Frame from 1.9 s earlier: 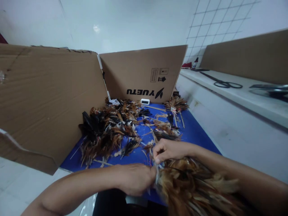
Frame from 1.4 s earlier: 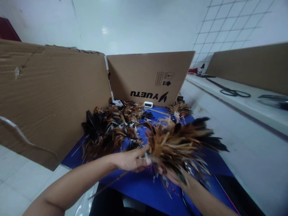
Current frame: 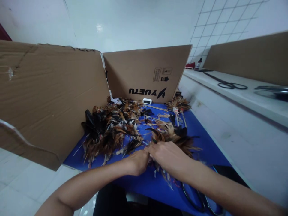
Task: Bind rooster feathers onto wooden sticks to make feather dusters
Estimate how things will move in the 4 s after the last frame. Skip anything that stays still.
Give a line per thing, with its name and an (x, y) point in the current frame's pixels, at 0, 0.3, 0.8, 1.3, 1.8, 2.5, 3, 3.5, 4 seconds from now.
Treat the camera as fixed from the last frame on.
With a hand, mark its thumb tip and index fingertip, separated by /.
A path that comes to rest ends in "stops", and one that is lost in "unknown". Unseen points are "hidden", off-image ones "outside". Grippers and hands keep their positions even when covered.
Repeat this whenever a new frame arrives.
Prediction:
feather duster with brown and black feathers on a wooden stick: (166, 140) (172, 168) (168, 149) (165, 133) (158, 131) (155, 130) (155, 131) stops

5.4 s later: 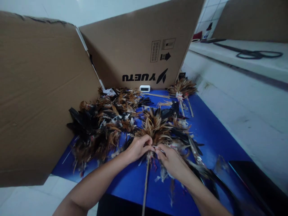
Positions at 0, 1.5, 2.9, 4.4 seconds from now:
left hand: (155, 149)/(152, 146) (153, 148)/(154, 150) (150, 151)/(149, 155) (151, 155)/(149, 154)
right hand: (157, 149)/(158, 156) (158, 147)/(153, 147) (156, 147)/(151, 146) (158, 147)/(154, 147)

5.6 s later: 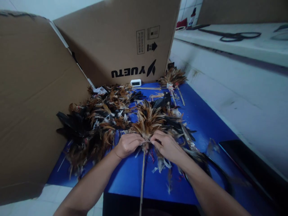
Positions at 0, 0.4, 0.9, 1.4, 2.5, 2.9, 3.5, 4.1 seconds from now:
left hand: (141, 143)/(144, 145) (140, 140)/(140, 143) (141, 141)/(143, 141) (145, 141)/(144, 143) stops
right hand: (154, 140)/(152, 144) (157, 141)/(154, 145) (156, 140)/(153, 143) (155, 140)/(153, 143) (151, 143)/(150, 147) (150, 145)/(149, 148) (149, 140)/(145, 142) (153, 139)/(152, 140)

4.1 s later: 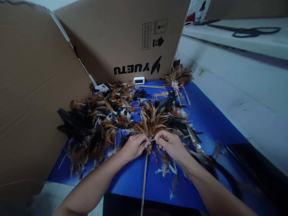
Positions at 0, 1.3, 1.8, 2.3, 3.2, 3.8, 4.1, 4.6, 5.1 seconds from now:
feather duster with brown and black feathers on a wooden stick: (150, 123) (151, 122) (152, 120) (152, 121) (153, 122) (152, 122) (151, 122) (152, 120) (146, 116)
left hand: (149, 142)/(149, 146) (146, 141)/(147, 144) (148, 142)/(150, 144) (148, 142)/(151, 144) (147, 142)/(149, 142) (145, 139)/(143, 138) (146, 138)/(140, 136) (152, 141)/(144, 132) (143, 135)/(135, 128)
right hand: (157, 139)/(156, 140) (154, 139)/(148, 138) (154, 138)/(150, 138) (154, 139)/(150, 140) (155, 140)/(153, 140) (156, 139)/(154, 140) (156, 139)/(154, 140) (155, 138)/(153, 140) (177, 142)/(171, 140)

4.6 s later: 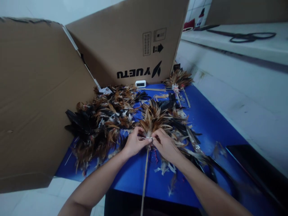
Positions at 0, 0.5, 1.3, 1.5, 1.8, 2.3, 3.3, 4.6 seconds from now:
feather duster with brown and black feathers on a wooden stick: (152, 121) (146, 116) (143, 109) (139, 117) (139, 119) (157, 115) (147, 137) (155, 158)
left hand: (152, 140)/(144, 132) (143, 134)/(136, 128) (149, 137)/(150, 133) (145, 136)/(153, 139) (146, 139)/(150, 145) (146, 161)/(146, 151) (158, 181)/(170, 172) (140, 183)/(139, 190)
right hand: (155, 138)/(153, 139) (173, 139)/(168, 138) (161, 176)/(155, 164) unknown

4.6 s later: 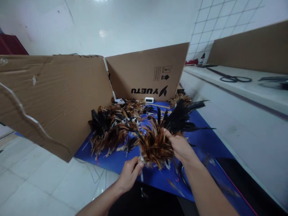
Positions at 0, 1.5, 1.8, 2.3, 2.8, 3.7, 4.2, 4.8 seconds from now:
feather duster with brown and black feathers on a wooden stick: (155, 146) (153, 142) (143, 130) (147, 115) (170, 103) (166, 96) (165, 99) (165, 101)
left hand: (142, 163)/(140, 170) (139, 158)/(138, 165) (138, 147)/(138, 152) (150, 131)/(149, 136) (151, 130)/(152, 132) (151, 137)/(154, 135) (152, 139)/(155, 135) (152, 139)/(155, 137)

